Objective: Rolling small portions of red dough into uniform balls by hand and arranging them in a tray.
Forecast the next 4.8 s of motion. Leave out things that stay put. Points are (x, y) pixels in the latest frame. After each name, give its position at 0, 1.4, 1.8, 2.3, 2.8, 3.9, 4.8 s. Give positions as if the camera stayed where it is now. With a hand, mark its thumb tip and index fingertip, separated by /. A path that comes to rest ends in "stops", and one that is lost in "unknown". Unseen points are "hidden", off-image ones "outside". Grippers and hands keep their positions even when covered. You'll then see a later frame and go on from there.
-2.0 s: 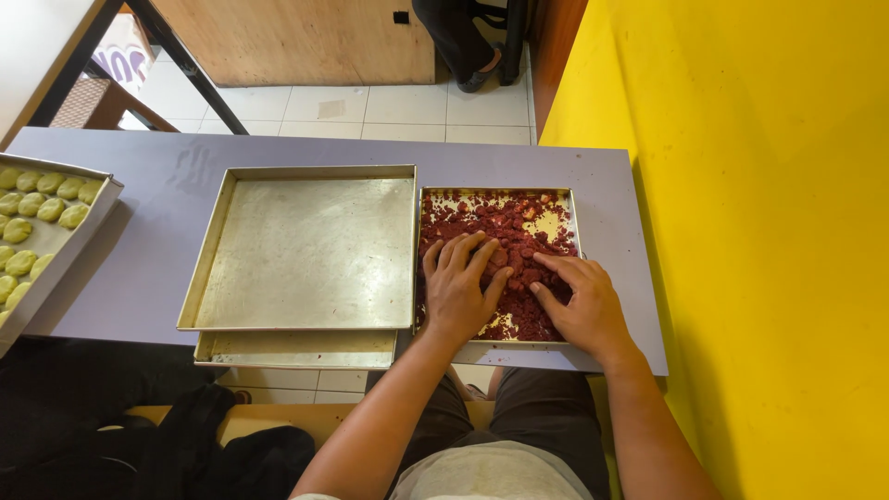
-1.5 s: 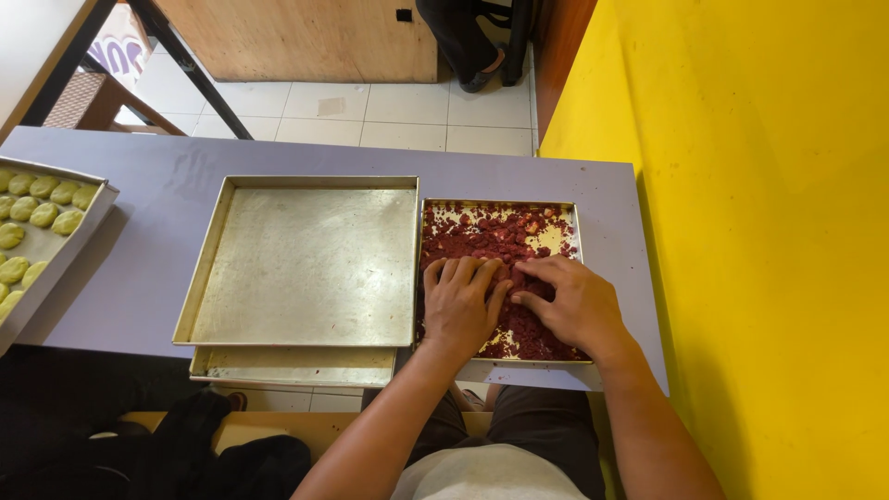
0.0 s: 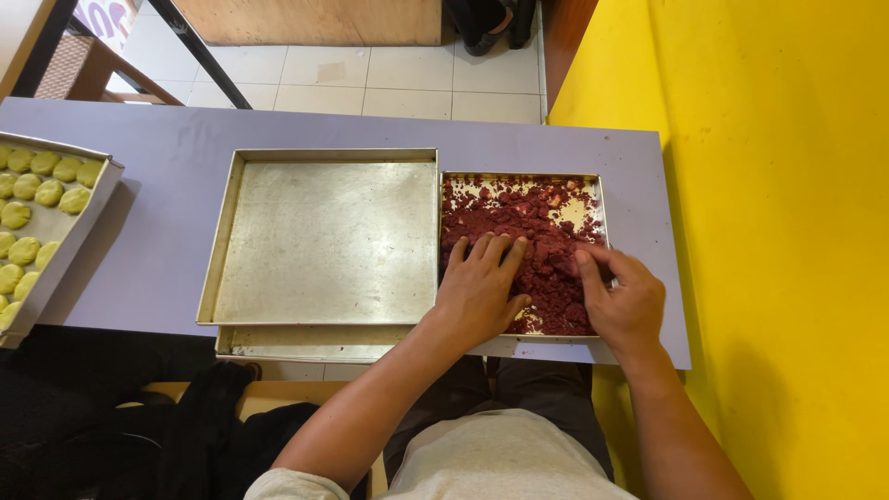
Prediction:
left hand: (526, 300)/(523, 242) (517, 292)/(520, 235) (520, 292)/(521, 236) (513, 301)/(523, 243) (504, 283)/(496, 232) (502, 259)/(493, 253) (551, 249)/(548, 211)
right hand: (578, 249)/(576, 251) (663, 317)/(631, 283) (637, 357)/(625, 338) (579, 281)/(563, 257) (517, 264)/(512, 228) (541, 227)/(523, 209) (549, 241)/(547, 222)

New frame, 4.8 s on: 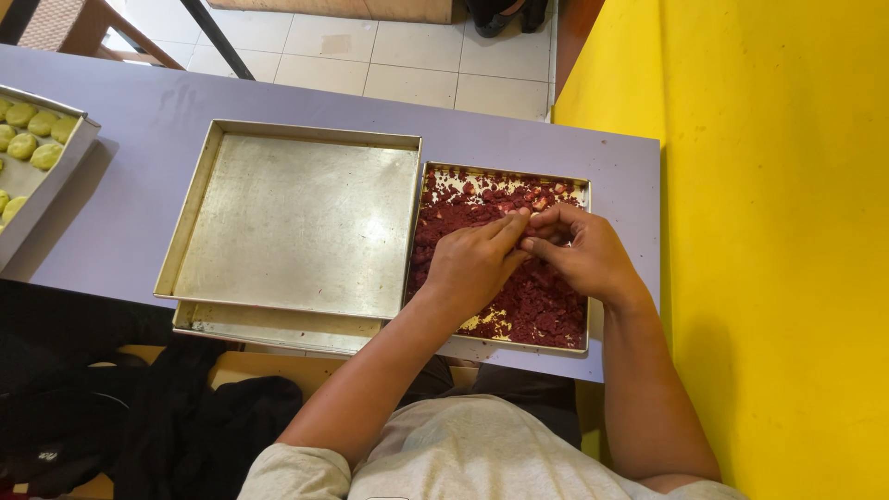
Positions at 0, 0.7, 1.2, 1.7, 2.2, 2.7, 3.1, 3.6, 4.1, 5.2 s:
left hand: (526, 253)/(526, 213) (526, 239)/(530, 221) (523, 245)/(529, 215) (512, 245)/(517, 220) (508, 250)/(521, 215) (501, 249)/(518, 214) (503, 252)/(521, 220) (506, 250)/(512, 226) (511, 259)/(516, 233) (481, 202)/(488, 189)
right hand: (524, 245)/(526, 224) (528, 233)/(527, 220) (541, 220)/(526, 212) (554, 207)/(534, 233) (549, 207)/(537, 225) (517, 229)/(520, 240) (521, 234)/(525, 249) (517, 229)/(522, 244) (524, 242)/(526, 255) (532, 219)/(517, 206)

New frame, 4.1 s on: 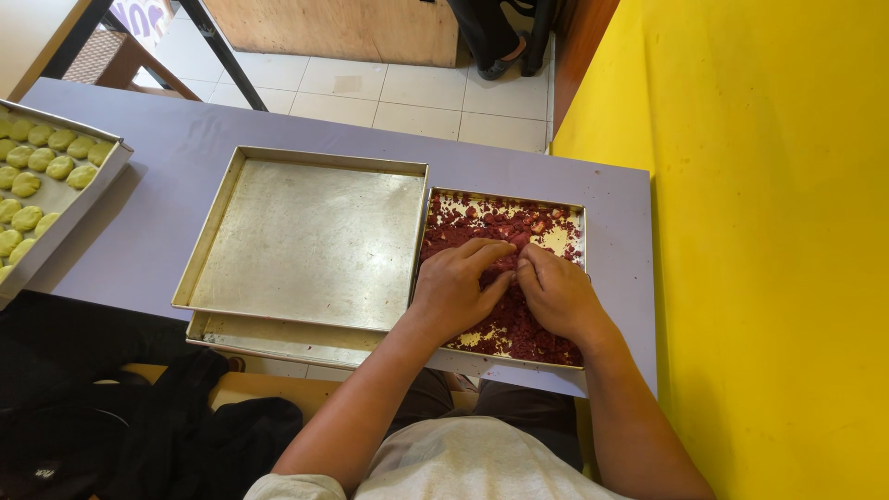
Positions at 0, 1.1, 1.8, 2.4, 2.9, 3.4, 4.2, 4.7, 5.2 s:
left hand: (509, 274)/(514, 251) (482, 220)/(488, 209) (437, 201)/(474, 203) (418, 197)/(452, 218) (421, 197)/(452, 215) (407, 196)/(438, 206) (419, 199)/(449, 204) (399, 198)/(455, 184) (411, 203)/(478, 186)
right hand: (521, 260)/(524, 273) (528, 238)/(515, 226) (458, 276)/(447, 246) (546, 245)/(537, 257) (518, 249)/(526, 251) (531, 235)/(535, 256) (526, 237)/(530, 238) (462, 303)/(451, 245) (462, 299)/(457, 237)

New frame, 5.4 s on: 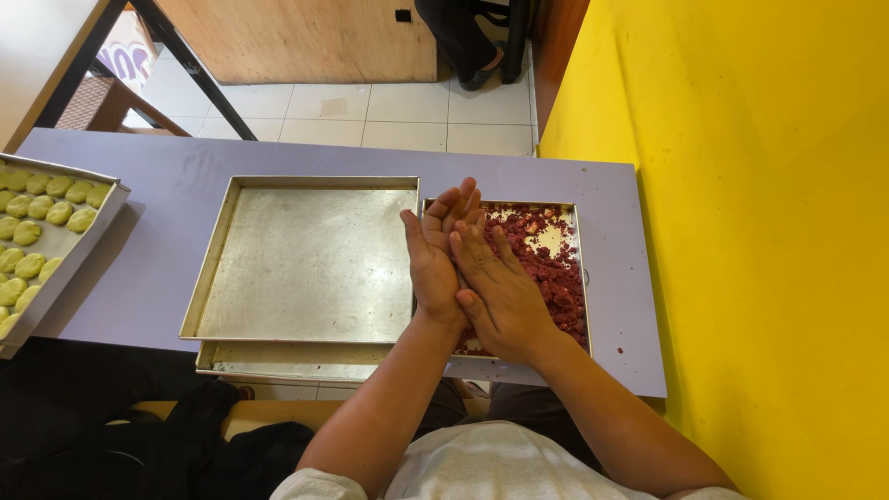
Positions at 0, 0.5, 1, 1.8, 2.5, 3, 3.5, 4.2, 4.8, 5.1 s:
left hand: (401, 214)/(455, 193) (411, 218)/(487, 206) (383, 215)/(448, 185) (403, 216)/(467, 196) (422, 251)/(507, 198) (434, 227)/(504, 190) (417, 244)/(461, 190) (424, 224)/(475, 187) (420, 207)/(455, 165) (438, 236)/(475, 188)
right hand: (458, 291)/(450, 236) (480, 313)/(453, 263) (479, 310)/(449, 271) (469, 286)/(449, 245) (415, 345)/(374, 250) (398, 307)/(359, 253) (403, 309)/(362, 256) (436, 251)/(417, 184) (420, 285)/(391, 225) (426, 252)/(401, 183)

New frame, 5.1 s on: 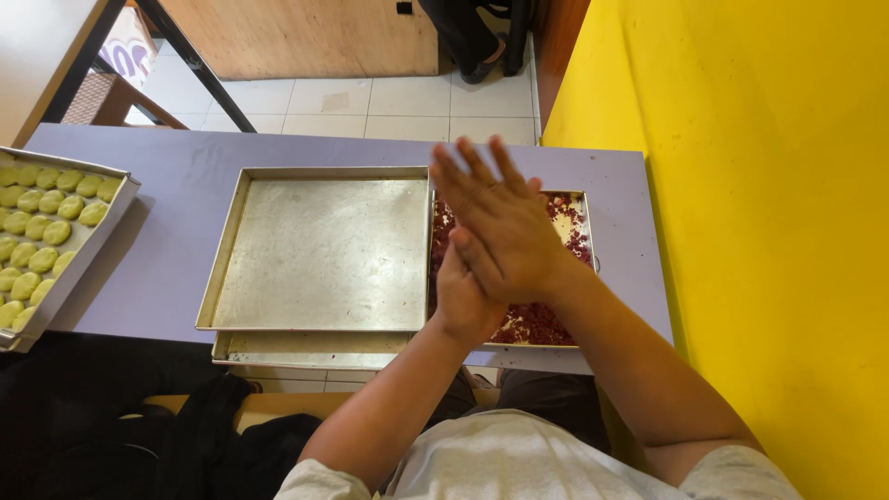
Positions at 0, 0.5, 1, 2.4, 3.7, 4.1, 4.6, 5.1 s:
left hand: (457, 221)/(493, 173) (464, 195)/(508, 161) (415, 209)/(477, 173) (443, 207)/(531, 167) (443, 220)/(502, 173) (383, 251)/(447, 175) (401, 230)/(467, 185) (418, 202)/(492, 159)
right hand: (450, 235)/(424, 166) (455, 221)/(432, 151) (455, 296)/(428, 206) (432, 362)/(374, 288) (409, 356)/(366, 264) (399, 334)/(366, 254) (399, 349)/(360, 266) (417, 376)/(362, 303)

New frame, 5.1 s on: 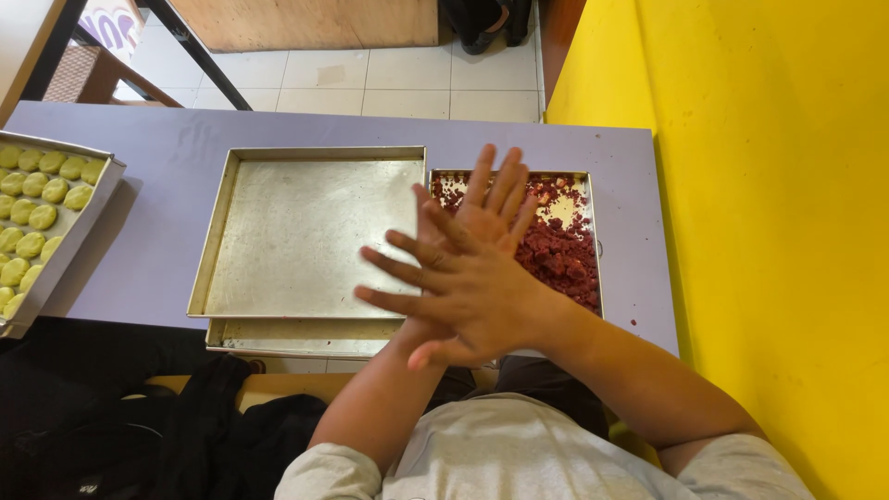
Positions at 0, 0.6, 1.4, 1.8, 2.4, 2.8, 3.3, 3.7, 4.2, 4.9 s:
left hand: (411, 188)/(491, 141) (461, 207)/(537, 172) (414, 192)/(469, 146) (412, 204)/(486, 177) (446, 212)/(497, 184) (458, 218)/(492, 179) (455, 244)/(446, 210) (402, 196)/(448, 174) (372, 187)/(431, 138) (382, 191)/(443, 141)
right hand: (409, 370)/(352, 295) (417, 327)/(365, 238) (419, 320)/(376, 265) (435, 257)/(407, 207) (439, 250)/(408, 207) (459, 305)/(436, 243) (436, 281)/(410, 212) (477, 268)/(453, 230) (506, 258)/(491, 225) (477, 286)/(453, 241)

